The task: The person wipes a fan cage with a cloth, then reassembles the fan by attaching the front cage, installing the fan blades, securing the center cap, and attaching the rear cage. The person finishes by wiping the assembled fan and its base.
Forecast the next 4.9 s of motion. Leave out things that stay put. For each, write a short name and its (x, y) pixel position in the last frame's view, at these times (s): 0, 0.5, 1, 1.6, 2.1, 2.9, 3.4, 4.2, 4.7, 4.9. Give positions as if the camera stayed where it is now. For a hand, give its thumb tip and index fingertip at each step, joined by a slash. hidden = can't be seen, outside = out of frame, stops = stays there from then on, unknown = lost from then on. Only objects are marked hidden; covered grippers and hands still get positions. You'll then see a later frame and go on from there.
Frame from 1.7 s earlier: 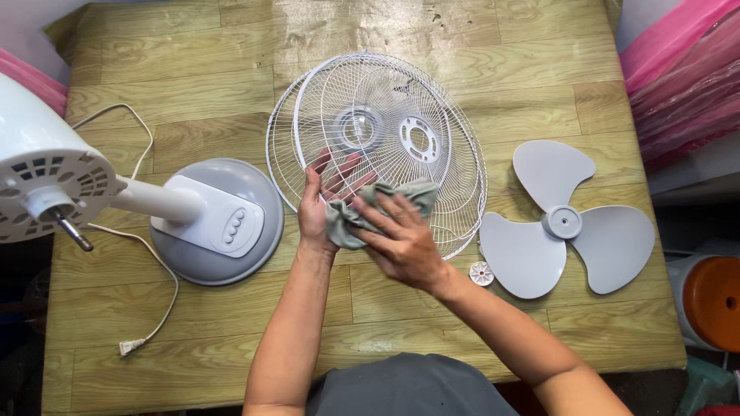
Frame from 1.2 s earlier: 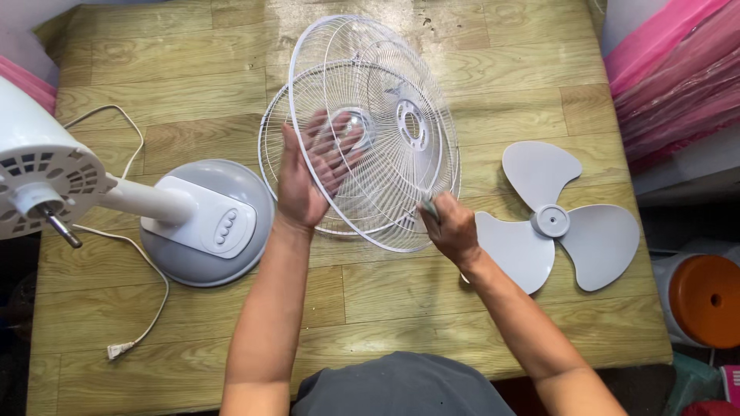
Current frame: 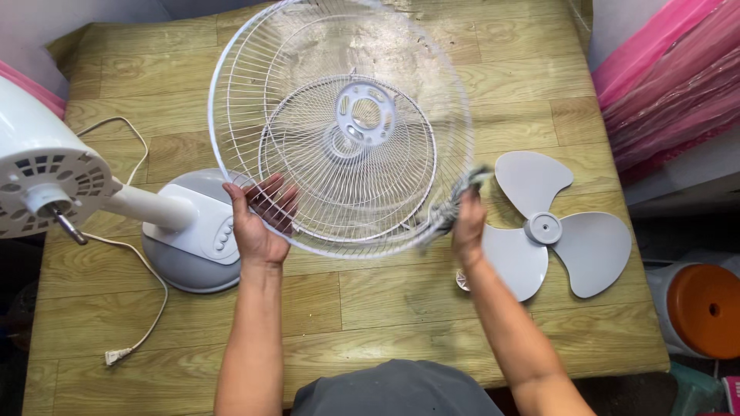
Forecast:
white wire fan cage with slotted mounting ring: (364, 113) (376, 103) (407, 136) (449, 166) (451, 192) (416, 187) (412, 204) (396, 172) (406, 162) (428, 169)
gray-green cloth: (458, 199) (429, 185) (395, 153) (384, 116) (417, 79) (320, 160) (335, 150) (458, 93) (342, 156) (388, 150)
left hand: (227, 190)/(262, 187) (272, 161)/(268, 121) (289, 175)/(285, 149) (335, 201)/(324, 170) (352, 239)/(335, 192) (339, 190)/(342, 155) (352, 190)/(350, 157) (288, 226)/(260, 173) (300, 215)/(271, 166) (314, 223)/(285, 172)
right hand: (471, 183)/(467, 171) (395, 199)/(396, 187) (413, 139)/(427, 85) (356, 129)/(349, 91) (425, 24)/(429, 39) (311, 126)/(328, 129) (341, 116)/(355, 123) (434, 89)/(449, 61) (367, 115)/(360, 84) (367, 171)/(391, 111)

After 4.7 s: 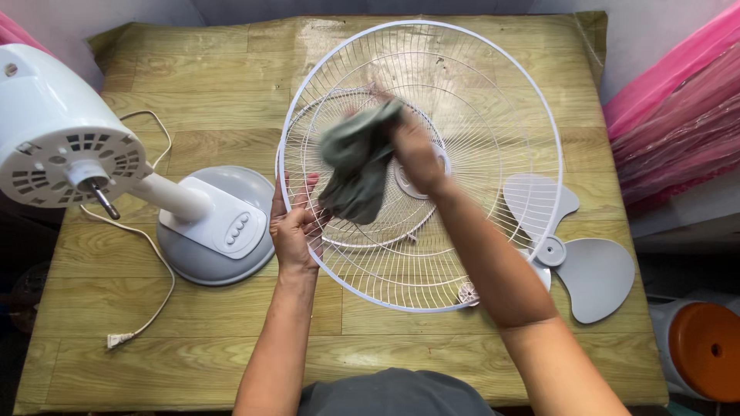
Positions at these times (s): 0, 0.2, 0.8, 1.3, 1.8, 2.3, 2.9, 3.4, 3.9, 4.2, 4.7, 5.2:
white wire fan cage with slotted mounting ring: (421, 170) (441, 179) (435, 188) (378, 146) (374, 142) (399, 157) (408, 158) (236, 170) (116, 182) (109, 175) (111, 173) (118, 173)
gray-green cloth: (358, 159) (404, 158) (365, 128) (414, 203) (440, 175) (543, 145) (535, 159) (372, 145) (297, 149) stops
left hand: (314, 213)/(290, 163) (326, 222)/(303, 171) (332, 219)/(315, 170) (290, 203)/(255, 152) (274, 212)/(240, 155) (275, 212)/(242, 152) (227, 151)/(188, 91) (5, 272)/outside outside outside outside outside
right hand: (387, 122)/(382, 92) (382, 177)/(410, 120) (363, 154)/(353, 126) (404, 220)/(403, 218) (443, 173)/(441, 156) (566, 128)/(547, 122) (541, 131)/(525, 139) (389, 116)/(372, 129) (287, 131)/(275, 142) (277, 128)/(265, 143) stops

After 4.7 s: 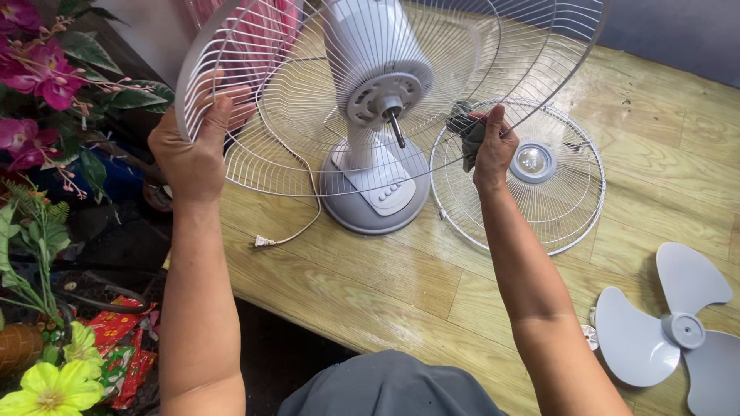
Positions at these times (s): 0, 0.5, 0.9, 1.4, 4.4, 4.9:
gray-green cloth: (467, 132) (464, 133) (467, 129) (469, 126) (476, 237) (476, 237)
white ribbed lock nut: (590, 336) (590, 336) (590, 336) (590, 336) (590, 336) (618, 291)
gray three-blade fan propeller: (686, 330) (686, 330) (686, 330) (686, 330) (686, 330) (714, 312)
left hand: (225, 97)/(219, 74) (237, 104)/(225, 80) (228, 107)/(218, 82) (234, 112)/(220, 87) unknown
right hand: (500, 110)/(472, 119) (495, 108)/(467, 121) (498, 102)/(470, 116) (501, 102)/(475, 115) (551, 289)/(578, 274) (564, 294)/(604, 277)

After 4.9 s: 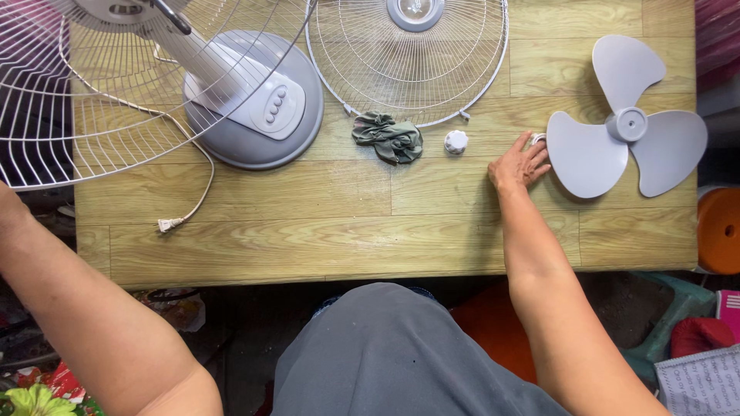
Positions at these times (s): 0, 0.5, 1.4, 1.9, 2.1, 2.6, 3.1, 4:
white wire fan cage with slotted mounting ring: hidden hidden (89, 35) (62, 38) (53, 36) (48, 41) (45, 34) (33, 28)
white ribbed lock nut: (539, 143) (380, 89) outside outside outside outside outside outside
gray three-blade fan propeller: (629, 125) (620, 147) stops
right hand: (498, 163)/(529, 130) (394, 83)/(407, 51) (278, 117)/(283, 92) (141, 76)/(123, 16) (120, 59)/(121, 4) (114, 53)/(116, 1) (109, 31)/(161, 11) (148, 46)/(192, 51)

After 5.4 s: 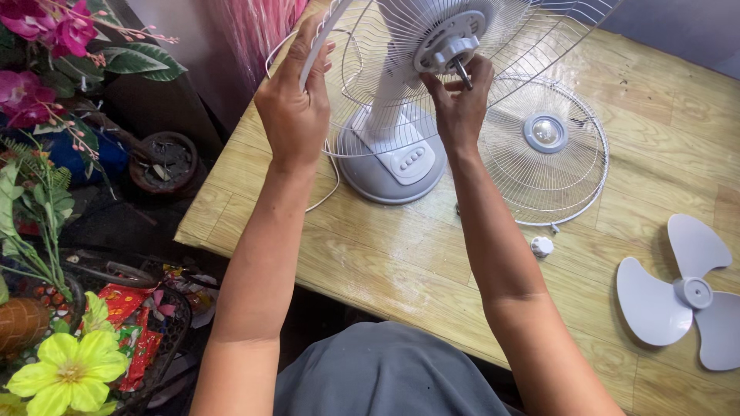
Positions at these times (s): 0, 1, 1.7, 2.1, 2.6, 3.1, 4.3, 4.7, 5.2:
white wire fan cage with slotted mounting ring: (449, 42) (438, 51) (439, 49) (439, 50) (439, 48) (445, 44) (443, 39) (442, 54) (432, 50)
white ribbed lock nut: (456, 50) (443, 57) (436, 56) (442, 56) (438, 55) (442, 49) (444, 48) (437, 57) (426, 51)
left hand: (323, 52)/(309, 15) (307, 40)/(296, 4) (301, 46)/(292, 12) (304, 48)/(290, 14) (306, 47)/(295, 13) (306, 42)/(296, 9) (307, 41)/(297, 6) (299, 34)/(290, 6) (288, 31)/(280, 7)
right hand: (421, 76)/(459, 63) (422, 95)/(464, 59) (427, 89)/(460, 47) (418, 101)/(470, 51) (411, 98)/(468, 38) (413, 98)/(460, 33) (446, 32)/(456, 40) (421, 100)/(467, 48) (412, 96)/(455, 37)

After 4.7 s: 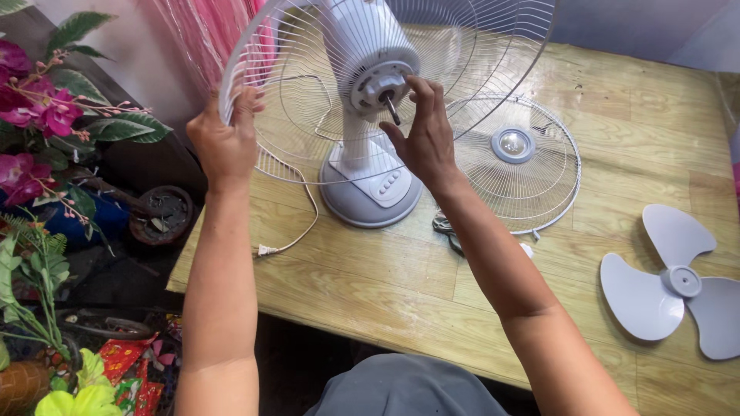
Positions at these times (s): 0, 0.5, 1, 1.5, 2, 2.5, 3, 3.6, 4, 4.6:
white wire fan cage with slotted mounting ring: (384, 88) (376, 85) (382, 73) (388, 74) (387, 81) (385, 75) (388, 79) (386, 78) (386, 77) (395, 75)
left hand: (252, 87)/(241, 66) (242, 87)/(232, 68) (250, 77)/(242, 58) (251, 83)/(243, 67) (256, 97)/(246, 81) (252, 103)/(244, 87) (253, 106)/(243, 92) (255, 97)/(247, 83) (255, 105)/(247, 92) (264, 83)/(254, 67)
right hand: (379, 128)/(408, 79) (372, 124)/(397, 70) (369, 104)/(399, 60) (371, 102)/(400, 69) (371, 116)/(417, 62) (373, 104)/(414, 53) (372, 103)/(391, 75) (371, 111)/(409, 65) (374, 109)/(415, 61) (389, 108)/(430, 64)

